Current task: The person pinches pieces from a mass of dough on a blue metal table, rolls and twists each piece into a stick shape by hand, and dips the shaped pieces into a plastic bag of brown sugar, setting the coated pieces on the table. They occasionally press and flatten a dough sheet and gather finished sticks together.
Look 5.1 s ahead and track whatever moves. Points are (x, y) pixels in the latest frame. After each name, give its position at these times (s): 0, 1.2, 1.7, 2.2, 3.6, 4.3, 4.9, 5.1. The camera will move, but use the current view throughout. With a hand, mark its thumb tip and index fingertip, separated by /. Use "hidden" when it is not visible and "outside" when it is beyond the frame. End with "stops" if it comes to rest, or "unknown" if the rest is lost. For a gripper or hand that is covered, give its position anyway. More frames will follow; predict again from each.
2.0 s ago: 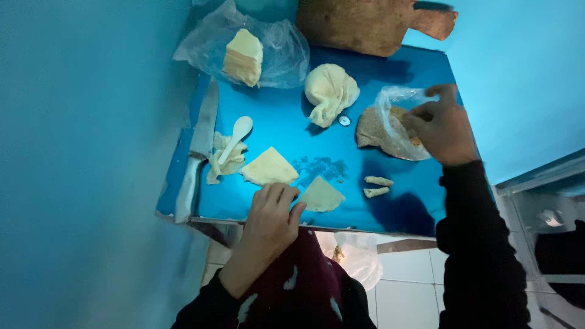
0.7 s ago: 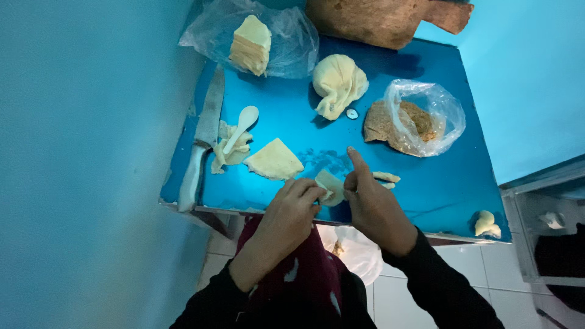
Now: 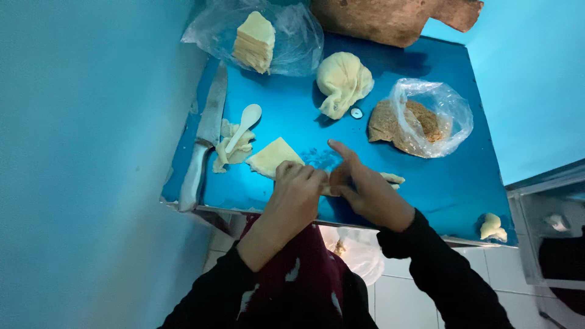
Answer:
thin dough wrapper (rolled into a stick): (328, 189) (331, 183) (325, 167) (366, 181) (404, 184) stops
thin dough wrapper (rolled into a stick): hidden hidden hidden hidden (335, 179) (343, 195) (326, 185) (326, 185)
left hand: (317, 188)/(324, 182) (312, 187)/(316, 181) (331, 180)/(322, 142) (275, 176)/(269, 156) (309, 205)/(319, 184) (332, 183)/(327, 177) (320, 209)/(317, 191) (321, 210)/(318, 195)
right hand: (335, 193)/(332, 145) (341, 185)/(337, 151) (340, 192)/(333, 155) (375, 189)/(374, 159) (354, 201)/(347, 172) (354, 189)/(329, 172) (501, 260)/(499, 223) (505, 268)/(498, 240)

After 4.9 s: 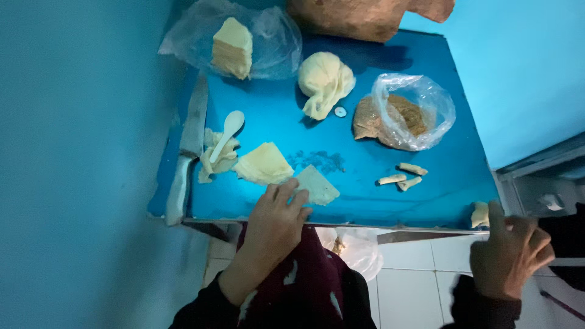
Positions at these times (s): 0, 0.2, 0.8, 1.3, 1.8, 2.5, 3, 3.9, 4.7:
left hand: (310, 212)/(306, 193) (311, 213)/(307, 197) (309, 219)/(307, 203) (309, 222)/(308, 206) (308, 222)/(307, 207) (294, 199)/(290, 191) (299, 196)/(284, 190) (299, 207)/(308, 191) (300, 197)/(307, 189)
right hand: (495, 246)/(489, 210) (500, 253)/(491, 227) (382, 195)/(373, 186) (324, 185)/(305, 166) (394, 122)/(376, 104) (413, 104)/(427, 78) (315, 193)/(313, 167) (333, 197)/(330, 158) (321, 189)/(316, 154)

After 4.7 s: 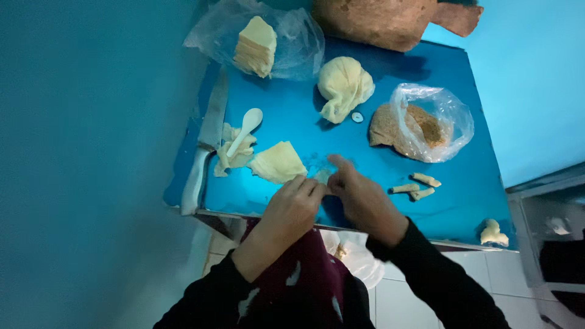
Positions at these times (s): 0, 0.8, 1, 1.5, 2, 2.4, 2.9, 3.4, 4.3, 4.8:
thin dough wrapper (rolled into a stick): (324, 183) (327, 181) (331, 178) (324, 165) (417, 173) (424, 180) (432, 190) stops
thin dough wrapper (rolled into a stick): hidden hidden hidden hidden hidden hidden (271, 158) (327, 123) (337, 197) (335, 197)
left hand: (313, 198)/(320, 191) (309, 183)/(313, 178) (312, 184)/(314, 177) (319, 173)/(304, 132) (258, 189)/(257, 174) (264, 186)/(262, 164) (270, 187)/(267, 175) (272, 191)/(278, 173) (319, 220)/(327, 206) (316, 225)/(326, 208)
right hand: (334, 191)/(332, 157) (340, 181)/(337, 153) (340, 177)/(337, 145) (341, 183)/(335, 142) (419, 182)/(424, 150) (420, 182)/(426, 153) (281, 177)/(276, 148) (340, 119)/(343, 103) (361, 206)/(345, 174) (353, 190)/(338, 168)

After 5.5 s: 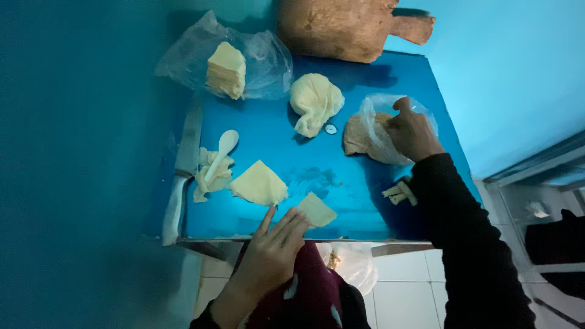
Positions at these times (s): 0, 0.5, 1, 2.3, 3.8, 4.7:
thin dough wrapper (rolled into a stick): (316, 210) (316, 210) (311, 212) (312, 206) (309, 196) (390, 177)
left hand: (301, 240)/(305, 221) (298, 221)/(289, 213) (295, 217)/(286, 215) (298, 213)/(304, 210) (315, 216)/(307, 180) (265, 239)/(265, 215)
right hand: (388, 129)/(396, 110) (338, 179)/(339, 153) (337, 223)/(318, 191) (316, 215)/(315, 170) (329, 216)/(318, 185) (271, 186)/(267, 158)

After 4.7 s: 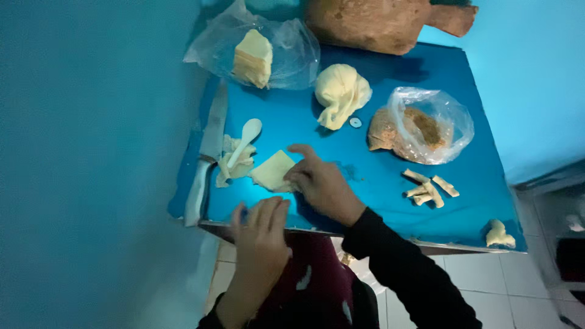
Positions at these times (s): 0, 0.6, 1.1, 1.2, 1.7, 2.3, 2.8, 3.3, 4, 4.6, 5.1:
thin dough wrapper (rolled into a stick): (276, 172) (331, 189) (346, 198) (346, 198) (344, 206) stops
left hand: (282, 229)/(284, 205) (300, 211)/(297, 188) (330, 227)/(326, 206) (331, 227)/(328, 206) (347, 249)/(335, 211) (337, 248)/(333, 210) (332, 245)/(333, 211) (331, 242)/(333, 210) (322, 242)/(329, 214) (331, 248)/(337, 217) (312, 224)/(309, 208)
right hand: (291, 176)/(290, 148) (356, 195)/(347, 173) (368, 203)/(365, 170) (366, 204)/(363, 171) (362, 211)/(345, 179) (358, 194)/(335, 171) (511, 240)/(508, 221) (542, 251)/(527, 243) (357, 203)/(338, 182) (427, 126)/(435, 105) (433, 125)/(451, 101)

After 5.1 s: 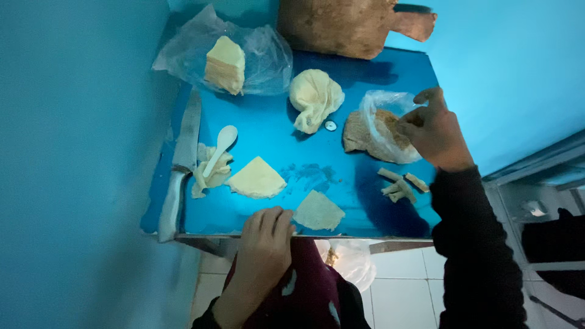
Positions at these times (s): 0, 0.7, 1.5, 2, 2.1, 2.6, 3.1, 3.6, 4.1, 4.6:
thin dough wrapper (rolled into a stick): (318, 211) (315, 210) (318, 210) (316, 205) (316, 206) (318, 208) (320, 203) (319, 200) (366, 177) (403, 176)
left hand: (293, 229)/(289, 213) (299, 218)/(288, 217) (303, 230)/(313, 218) (308, 211)/(309, 211) (307, 210)/(311, 205) (303, 213)/(309, 210) (302, 208)/(302, 205) (303, 233)/(303, 207) (291, 217)/(275, 186) (247, 220)/(244, 214)
right hand: (402, 125)/(417, 103) (332, 218)/(324, 190) (337, 221)/(331, 182) (322, 213)/(315, 174) (324, 212)/(318, 174) (327, 209)/(321, 172) (332, 210)/(324, 183) (343, 223)/(330, 189) (375, 183)/(378, 154) (261, 195)/(254, 169)

